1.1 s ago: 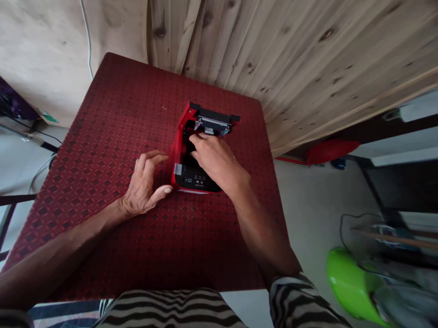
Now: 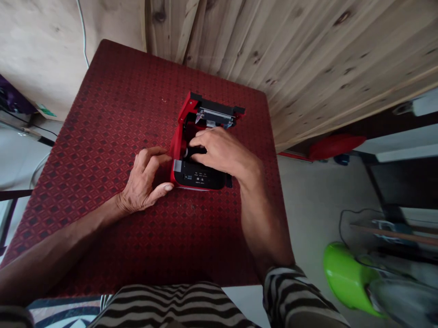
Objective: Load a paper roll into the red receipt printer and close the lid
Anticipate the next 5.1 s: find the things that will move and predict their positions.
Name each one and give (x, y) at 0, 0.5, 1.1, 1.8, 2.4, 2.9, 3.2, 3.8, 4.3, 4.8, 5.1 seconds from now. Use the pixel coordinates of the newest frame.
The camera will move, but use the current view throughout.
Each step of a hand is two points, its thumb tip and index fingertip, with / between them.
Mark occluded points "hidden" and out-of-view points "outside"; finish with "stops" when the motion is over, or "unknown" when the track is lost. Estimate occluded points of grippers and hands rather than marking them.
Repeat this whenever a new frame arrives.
black paper roll with white end: (196, 150) (193, 149) (192, 148) (191, 146) (191, 147) (192, 150) (192, 152) (208, 142) (269, 159) (261, 163) (261, 163)
left hand: (173, 188)/(173, 159) (173, 187)/(174, 158) (173, 188)/(173, 159) (179, 188)/(177, 154) (179, 189)/(178, 154) (179, 189)/(178, 154) (179, 189)/(179, 155) (178, 186)/(177, 155) (176, 184)/(180, 151) stops
right hand: (194, 154)/(190, 157) (195, 151)/(191, 151) (195, 148)/(190, 146) stops

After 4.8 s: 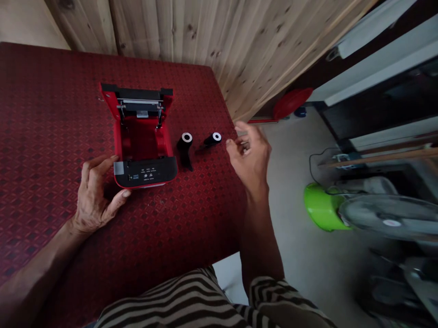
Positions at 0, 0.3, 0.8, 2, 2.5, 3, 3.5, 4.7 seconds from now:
red and black receipt printer with hinged lid: (142, 139) (142, 139) (142, 139) (142, 139) (142, 139) (142, 139) (142, 139) (148, 148)
black paper roll with white end: (185, 143) (185, 143) (181, 145) (122, 174) (147, 151) (150, 151) (143, 153) hidden
left hand: (132, 190)/(116, 155) (131, 191)/(117, 157) (128, 195)/(84, 142) (131, 187)/(127, 162) (87, 168)/(94, 159) (95, 169)/(102, 161) (94, 166)/(102, 160) (129, 171)/(137, 158)
right hand: (221, 141)/(225, 126) (179, 144)/(184, 135) (172, 154)/(179, 146) (144, 174)/(122, 163) (159, 150)/(142, 149) (159, 148)/(144, 150) (144, 151)/(143, 158) (159, 175)/(145, 176)

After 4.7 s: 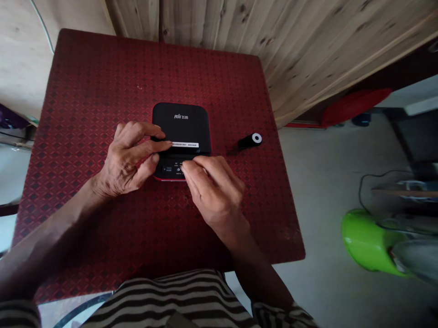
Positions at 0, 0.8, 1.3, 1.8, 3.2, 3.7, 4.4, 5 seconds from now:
red and black receipt printer with hinged lid: (181, 140) (186, 142) (186, 142) (186, 143) (181, 127) stops
black paper roll with white end: hidden hidden hidden hidden (177, 138) (182, 140) (306, 120) (233, 117)
left hand: (164, 162)/(172, 149) (149, 147)/(161, 133) unknown
right hand: (192, 171)/(178, 170) (195, 162)/(182, 161) unknown

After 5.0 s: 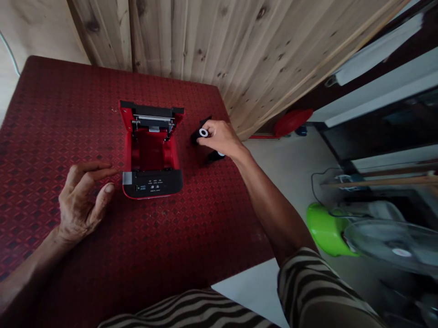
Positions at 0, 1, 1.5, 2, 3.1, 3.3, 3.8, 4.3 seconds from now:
black paper roll with white end: (216, 156) (216, 154) (205, 232) (149, 217) (141, 209) (143, 205) (146, 160) (154, 164)
left hand: (111, 184)/(116, 171) (116, 185)/(122, 172) (185, 244)/(187, 176) (149, 222)/(144, 204) (141, 210)/(156, 203) (142, 211)/(155, 195) (108, 175)/(100, 150) (134, 206)/(123, 174)
right hand: (200, 141)/(202, 137) (209, 156)/(212, 152) (224, 249)/(173, 194) (173, 285)/(160, 191) (159, 207)/(136, 198) (163, 200)/(138, 199) (162, 159)/(147, 155) (167, 157)/(151, 163)

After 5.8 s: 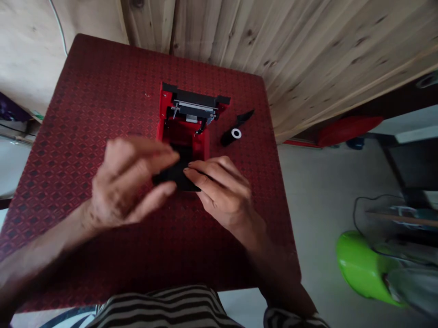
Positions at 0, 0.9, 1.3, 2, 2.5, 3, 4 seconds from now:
red and black receipt printer with hinged lid: (188, 137) (188, 149) (186, 151) (186, 151) (185, 152) (186, 151) (185, 140)
left hand: (173, 181)/(183, 154) (172, 156)/(185, 151) (172, 176)/(188, 159) (154, 188)/(153, 163) (163, 191)/(161, 169) (164, 188)/(159, 169) (139, 187)/(142, 145)
right hand: (198, 176)/(181, 175) (198, 184)/(187, 177) (197, 187)/(186, 180) (207, 219)/(207, 219) (200, 212)/(196, 215) (207, 208)/(202, 215) (184, 142)/(175, 142)

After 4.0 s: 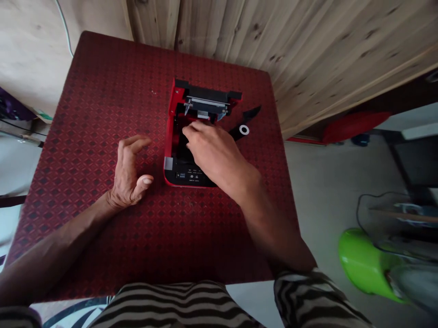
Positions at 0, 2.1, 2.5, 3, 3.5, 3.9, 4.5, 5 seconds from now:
black paper roll with white end: (185, 149) (183, 149) (184, 150) (189, 149) (193, 151) (283, 146) (261, 156) hidden
left hand: (152, 182)/(154, 141) (171, 189)/(165, 147) (171, 190)/(166, 148) (171, 190)/(173, 152) (171, 190)/(174, 153) (169, 188)/(172, 151) (170, 185)/(174, 149) (169, 184)/(174, 150)
right hand: (193, 138)/(183, 139) (186, 138)/(177, 138) (193, 140)/(183, 140) (188, 147)/(184, 150) (191, 150)/(183, 151) (269, 145)/(260, 128) (258, 161)/(259, 150) (243, 133)/(264, 118)

